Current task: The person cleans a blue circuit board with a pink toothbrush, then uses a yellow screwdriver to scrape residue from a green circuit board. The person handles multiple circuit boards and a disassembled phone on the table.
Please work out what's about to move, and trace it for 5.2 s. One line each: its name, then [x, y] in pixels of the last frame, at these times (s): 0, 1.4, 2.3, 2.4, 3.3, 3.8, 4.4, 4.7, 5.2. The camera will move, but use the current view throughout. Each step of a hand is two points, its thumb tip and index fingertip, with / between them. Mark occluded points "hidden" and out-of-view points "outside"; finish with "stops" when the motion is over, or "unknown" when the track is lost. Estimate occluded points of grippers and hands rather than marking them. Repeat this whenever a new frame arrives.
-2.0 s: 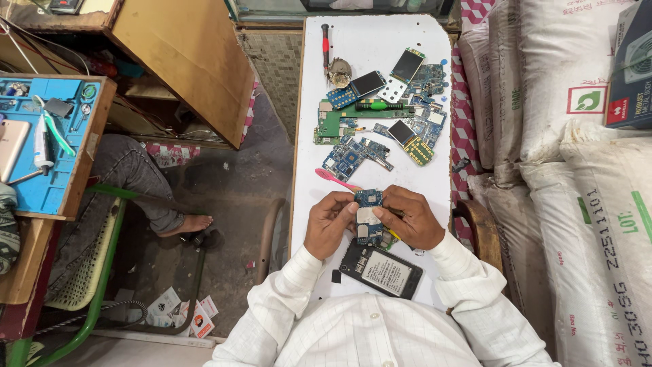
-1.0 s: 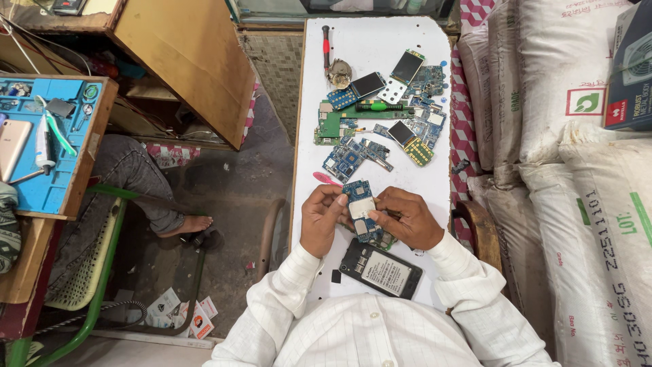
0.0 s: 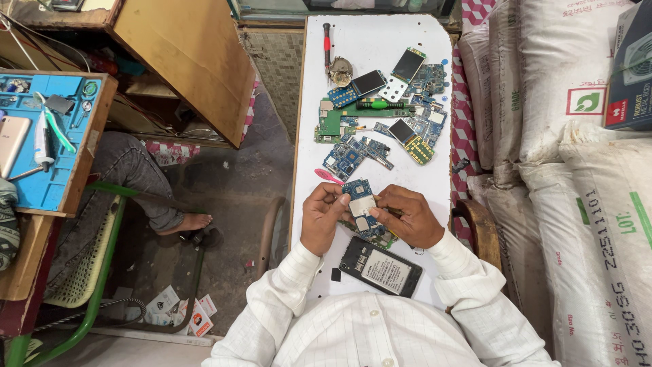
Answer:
blue circuit board with silver shield: [363, 209] [361, 214] [366, 214] [366, 213] [359, 170] [358, 160] [354, 155] stops
pink toothbrush: [335, 180] [333, 184] [334, 186] [334, 185] [334, 144] [334, 134] [330, 129] stops
left hand: [345, 196]/[346, 193] [341, 201]/[343, 201] [341, 199]/[346, 199] [342, 198]/[347, 198] [341, 158]/[345, 158] [341, 149]/[345, 149] [334, 143]/[341, 143] stops
right hand: [372, 213]/[375, 209] [371, 218]/[374, 215] [376, 220]/[381, 218] [377, 219]/[382, 217] [373, 175]/[376, 174] [371, 164]/[373, 164] [365, 158]/[368, 158] [363, 157]/[366, 157] [362, 156]/[363, 156]

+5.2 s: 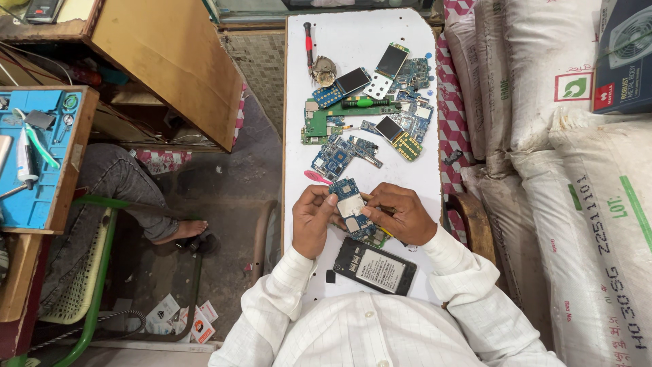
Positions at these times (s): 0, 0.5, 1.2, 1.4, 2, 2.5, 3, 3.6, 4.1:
blue circuit board with silver shield: [351, 208] [352, 204] [345, 188] [348, 180] [341, 180] [335, 183] [335, 183] [330, 175] [301, 159]
pink toothbrush: [324, 180] [325, 178] [319, 163] [329, 151] [316, 153] [317, 157] [332, 151] [332, 148] [377, 106]
left hand: [333, 196]/[336, 195] [332, 194]/[337, 191] [326, 177]/[329, 176] [329, 176]/[333, 174] [328, 178]/[333, 174] [327, 188]/[328, 180] [334, 198]/[327, 171] [332, 188]/[330, 161] [284, 155]/[306, 140]
right hand: [364, 212]/[366, 211] [364, 211]/[368, 208] [358, 194]/[360, 193] [361, 184]/[364, 184] [351, 182]/[355, 182] [339, 195]/[346, 184] [336, 205]/[334, 168] [338, 202]/[340, 166] [378, 145]/[378, 136]

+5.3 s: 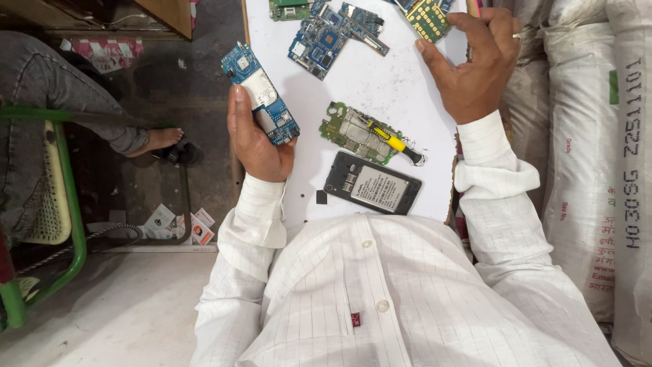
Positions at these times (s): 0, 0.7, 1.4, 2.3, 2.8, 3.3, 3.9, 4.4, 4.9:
blue circuit board with silver shield: [260, 94] [287, 84] [287, 80] [298, 76] [298, 72] [293, 60] [301, 55] [321, 53] [310, 67]
pink toothbrush: [473, 8] [458, 5] [453, 10] [450, 17] [417, 52] [387, 84] [389, 56] [401, 47] [396, 48]
yellow and black screwdriver: [390, 140] [390, 140] [390, 140] [390, 140] [390, 140] [390, 117] [394, 95] [407, 88] [404, 92]
green circuit board with silver shields: [361, 134] [361, 134] [361, 134] [361, 134] [361, 134] [361, 134] [365, 102] [370, 88] [369, 91]
gold keypad phone board with screen: [424, 14] [424, 14] [424, 14] [411, 29] [410, 36] stops
left hand: [233, 89]/[260, 80] [266, 84]/[281, 78] [284, 86]/[280, 65] [291, 85]/[286, 63] [294, 80]/[281, 53] [293, 80]/[272, 49] [304, 75]/[261, 44] [323, 80]/[306, 50] [353, 103]/[341, 89]
right hand: [425, 54]/[452, 25] [408, 67]/[440, 32] [411, 56]/[436, 30] [427, 49]/[437, 43] [438, 28]/[448, 32] [392, 129]/[401, 119] [388, 104]/[398, 92] [397, 88]/[404, 81] [395, 92]/[402, 84]

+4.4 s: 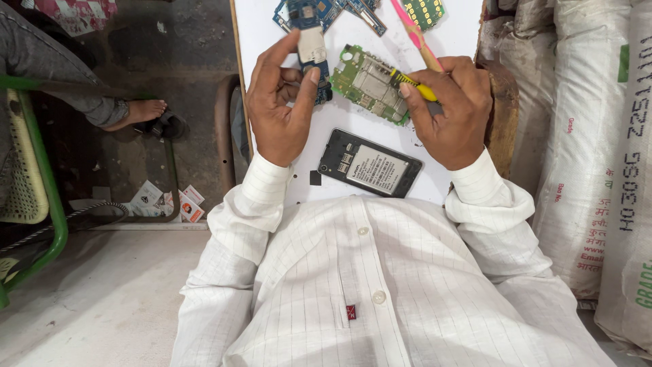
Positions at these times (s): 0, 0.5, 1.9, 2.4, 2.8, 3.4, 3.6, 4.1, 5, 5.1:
blue circuit board with silver shield: [312, 49] [327, 106] stops
pink toothbrush: [420, 43] [416, 46] [378, 64] stops
yellow and black screwdriver: [418, 88] [416, 94] [418, 106] [414, 122] [430, 117] [393, 131] [391, 131] [394, 134] [382, 121] [386, 120]
green circuit board with silver shields: [373, 86] [371, 91] [309, 70] [299, 100] [311, 105] [317, 110] [319, 110] [320, 75] [324, 56] [324, 55]
left hand: [315, 74]/[293, 37] [352, 107]/[337, 87] [291, 99]/[280, 89] [280, 78]/[288, 71] [300, 84]/[307, 63] [310, 88]/[316, 64] [313, 88]/[319, 67] [286, 76]/[276, 69] [296, 72]/[286, 36] [296, 72]/[286, 32]
right hand: [406, 87]/[414, 78] [403, 93]/[413, 83] [403, 105]/[411, 98] [400, 122]/[394, 104] [407, 128]/[401, 115] [377, 125]/[376, 116] [375, 126]/[374, 117] [380, 129]/[380, 120] [366, 117]/[366, 108] [369, 115]/[369, 106]

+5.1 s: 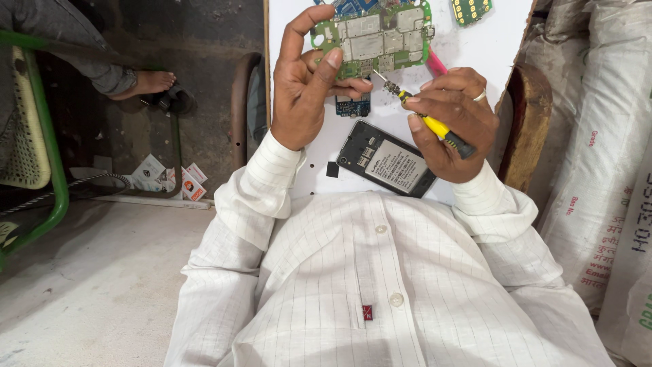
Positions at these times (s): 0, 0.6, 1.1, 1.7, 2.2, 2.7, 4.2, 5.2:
yellow and black screwdriver: [429, 121] [425, 119] [423, 114] [450, 108] [443, 106] [437, 110] [448, 100] [468, 102]
green circuit board with silver shields: [372, 41] [376, 40] [377, 39] [380, 37] [383, 44] [379, 40] [394, 47] [385, 50]
left hand: [335, 58]/[327, 11] [342, 56]/[334, 9] [343, 55]/[335, 12] [344, 53]/[334, 11] [351, 57]/[341, 17] [350, 55]/[337, 13] [367, 66]/[358, 14] [361, 66]/[344, 22]
right hand: [409, 115]/[413, 105] [405, 112]/[409, 105] [408, 107]/[409, 99] [432, 99]/[434, 90] [424, 99]/[429, 87] [422, 102]/[420, 98] [429, 93]/[431, 78] [449, 94]/[450, 80]

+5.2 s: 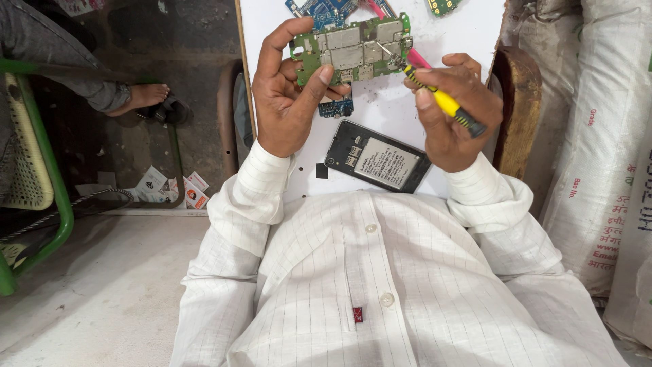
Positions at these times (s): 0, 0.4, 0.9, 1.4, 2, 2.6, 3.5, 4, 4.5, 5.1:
yellow and black screwdriver: [440, 98] [451, 84] [467, 82] [471, 83] [447, 92] [430, 111] [427, 114] [448, 112] [459, 102] [423, 127]
green circuit board with silver shields: [351, 51] [346, 51] [343, 55] [346, 67] [343, 49] [343, 50] [339, 55] [342, 55] [336, 52] [337, 50]
left hand: [328, 70]/[306, 26] [324, 70]/[303, 24] [321, 70]/[300, 27] [322, 73]/[307, 30] [325, 66]/[299, 29] [329, 70]/[298, 35] [325, 74]/[297, 43] [326, 72]/[298, 39] [320, 68]/[291, 26] [320, 67]/[292, 24]
right hand: [420, 91]/[420, 76] [435, 77]/[429, 66] [451, 72]/[449, 65] [456, 73]/[458, 68] [430, 84]/[431, 77] [413, 106]/[416, 97] [412, 107]/[412, 99] [430, 102]/[430, 94] [444, 93]/[445, 83] [408, 117]/[404, 115]

